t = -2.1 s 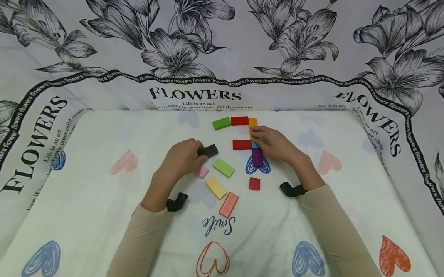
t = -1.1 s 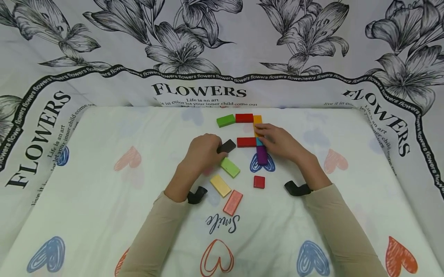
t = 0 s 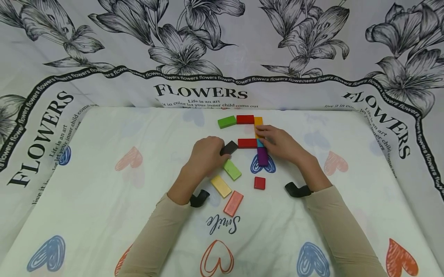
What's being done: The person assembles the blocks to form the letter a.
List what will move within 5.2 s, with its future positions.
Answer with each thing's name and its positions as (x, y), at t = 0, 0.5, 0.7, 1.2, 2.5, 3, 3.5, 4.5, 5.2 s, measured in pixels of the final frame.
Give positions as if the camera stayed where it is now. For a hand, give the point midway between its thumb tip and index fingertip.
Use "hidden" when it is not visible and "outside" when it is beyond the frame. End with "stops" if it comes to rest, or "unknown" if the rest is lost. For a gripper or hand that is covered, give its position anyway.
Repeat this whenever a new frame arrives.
pink rectangular block: hidden hidden hidden hidden (202, 169) (203, 168) (211, 163) (218, 164) (219, 164)
left hand: (221, 156) (221, 155) (221, 154) (221, 153) (191, 170) (192, 174) (202, 175) (213, 178) (213, 178)

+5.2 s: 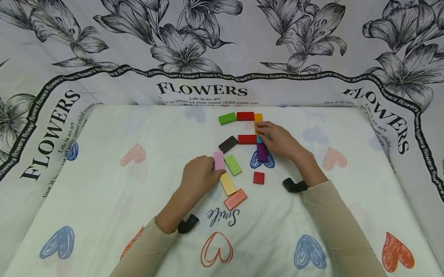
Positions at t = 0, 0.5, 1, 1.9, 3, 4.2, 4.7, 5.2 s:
pale yellow rectangular block: (228, 184) (228, 184) (228, 184) (228, 183) (233, 184) (236, 180) stops
left hand: (214, 173) (213, 175) (213, 175) (217, 176) (225, 182) stops

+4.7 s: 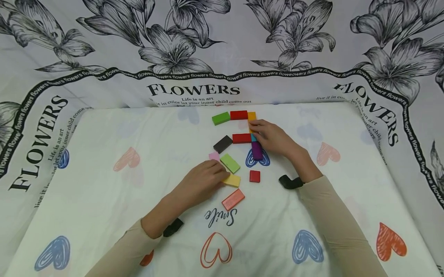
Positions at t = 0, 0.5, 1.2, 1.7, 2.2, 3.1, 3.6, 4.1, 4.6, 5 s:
left hand: (222, 181) (222, 180) (224, 179) (225, 178) (220, 171) stops

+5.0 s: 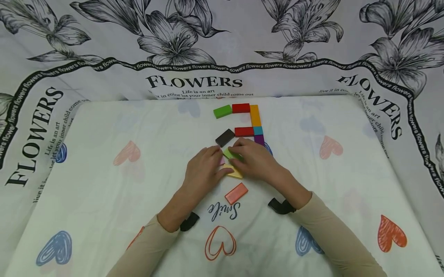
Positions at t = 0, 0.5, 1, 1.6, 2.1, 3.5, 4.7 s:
light green rectangular block: (231, 155) (234, 153) (244, 150) (268, 157) (272, 164) hidden (271, 165)
small red square block: (258, 171) (258, 171) (258, 171) (258, 171) (258, 171) (258, 170) (259, 159)
right hand: (224, 157) (227, 156) (238, 152) (263, 160) (268, 166) (254, 172) (253, 162)

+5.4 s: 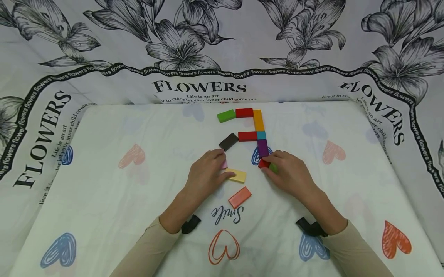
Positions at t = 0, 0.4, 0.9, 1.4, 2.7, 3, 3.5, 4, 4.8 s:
salmon rectangular block: (240, 197) (240, 197) (240, 197) (240, 197) (239, 199) (241, 197) (245, 196) (256, 183) (254, 178)
right hand: (258, 166) (258, 166) (259, 165) (252, 176) (235, 201) (239, 198) (245, 197) (258, 184) (254, 178)

